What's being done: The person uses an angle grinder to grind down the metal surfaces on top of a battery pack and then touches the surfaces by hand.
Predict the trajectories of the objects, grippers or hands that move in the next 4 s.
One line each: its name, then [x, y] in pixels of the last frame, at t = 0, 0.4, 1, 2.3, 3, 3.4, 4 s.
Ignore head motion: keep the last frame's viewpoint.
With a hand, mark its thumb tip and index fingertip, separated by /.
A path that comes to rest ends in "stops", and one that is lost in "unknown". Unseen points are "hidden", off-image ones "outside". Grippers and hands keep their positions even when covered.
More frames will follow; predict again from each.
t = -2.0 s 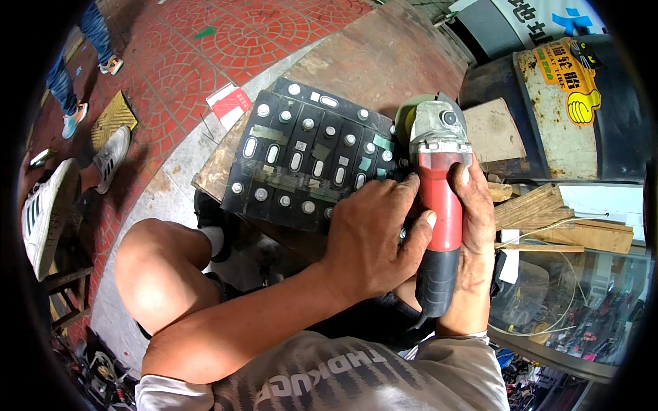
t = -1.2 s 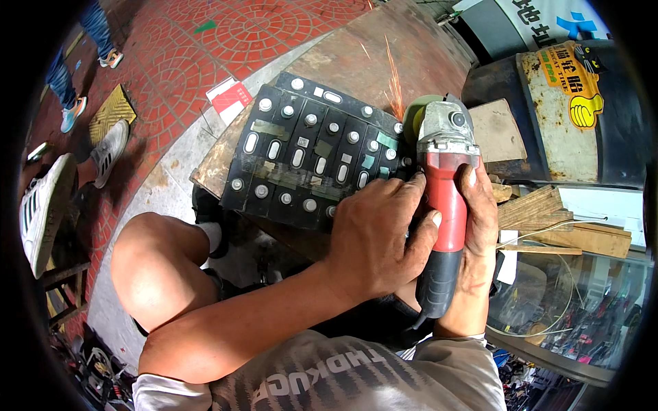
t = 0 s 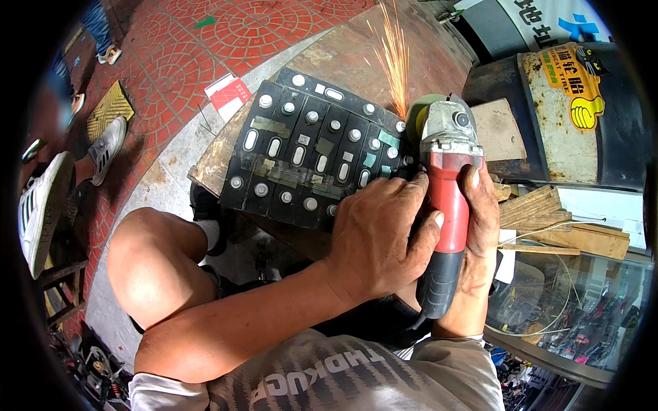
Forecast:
right hand: [471, 168]/[454, 125] [473, 169]/[453, 124] [471, 168]/[454, 126] [471, 169]/[453, 125] [468, 164]/[450, 122] [471, 163]/[452, 123] [470, 155]/[452, 120]

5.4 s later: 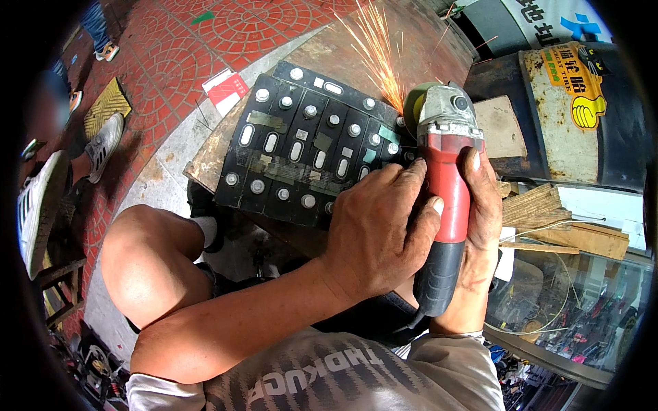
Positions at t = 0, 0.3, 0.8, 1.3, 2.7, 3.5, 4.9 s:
left hand: [432, 202]/[418, 161] [431, 203]/[418, 162] [432, 204]/[419, 163] [432, 208]/[421, 164] [432, 210]/[420, 166] [433, 215]/[422, 170] [432, 215]/[422, 168]

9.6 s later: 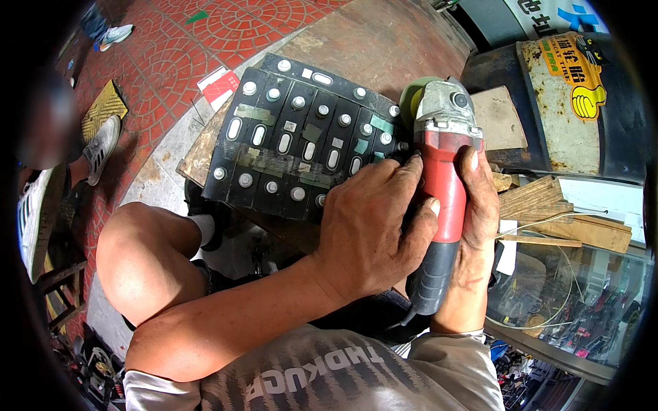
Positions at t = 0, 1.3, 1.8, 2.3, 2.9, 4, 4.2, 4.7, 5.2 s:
red and black angle grinder: [444, 183] [442, 182] [444, 182] [444, 179] [443, 175] [441, 173] [440, 176] [444, 191] [415, 206]
left hand: [429, 202]/[418, 157] [426, 202]/[418, 157] [427, 202]/[420, 157] [424, 201]/[417, 155] [425, 194]/[414, 152] [424, 194]/[411, 152] [428, 199]/[411, 156] [428, 212]/[421, 159] [396, 190]/[405, 168]
right hand: [469, 148]/[450, 109] [467, 143]/[448, 106] [471, 146]/[450, 107] [476, 138]/[448, 109] [466, 135]/[447, 99] [464, 135]/[445, 97] [465, 137]/[446, 97] [479, 156]/[459, 127] [467, 174]/[454, 150]

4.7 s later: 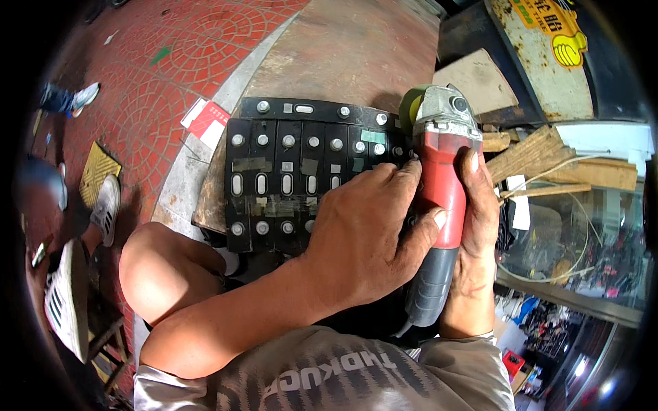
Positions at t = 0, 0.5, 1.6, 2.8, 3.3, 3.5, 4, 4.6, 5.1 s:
red and black angle grinder: [443, 188] [419, 212] [403, 204] [403, 202] [402, 198] [402, 200] [404, 200] [405, 202] [402, 196]
left hand: [431, 213]/[416, 162] [398, 207]/[402, 177] [383, 200]/[376, 169] [383, 198]/[376, 171] [381, 193]/[374, 167] [383, 192]/[375, 167] [382, 192]/[374, 165] [384, 197]/[376, 168] [381, 189]/[375, 165]
right hand: [471, 151]/[447, 116] [462, 172]/[446, 143] [451, 170]/[430, 152] [444, 165]/[427, 148] [439, 155]/[429, 140] [449, 162]/[428, 145] [461, 164]/[427, 150] [465, 171]/[425, 154] [451, 156]/[426, 141]

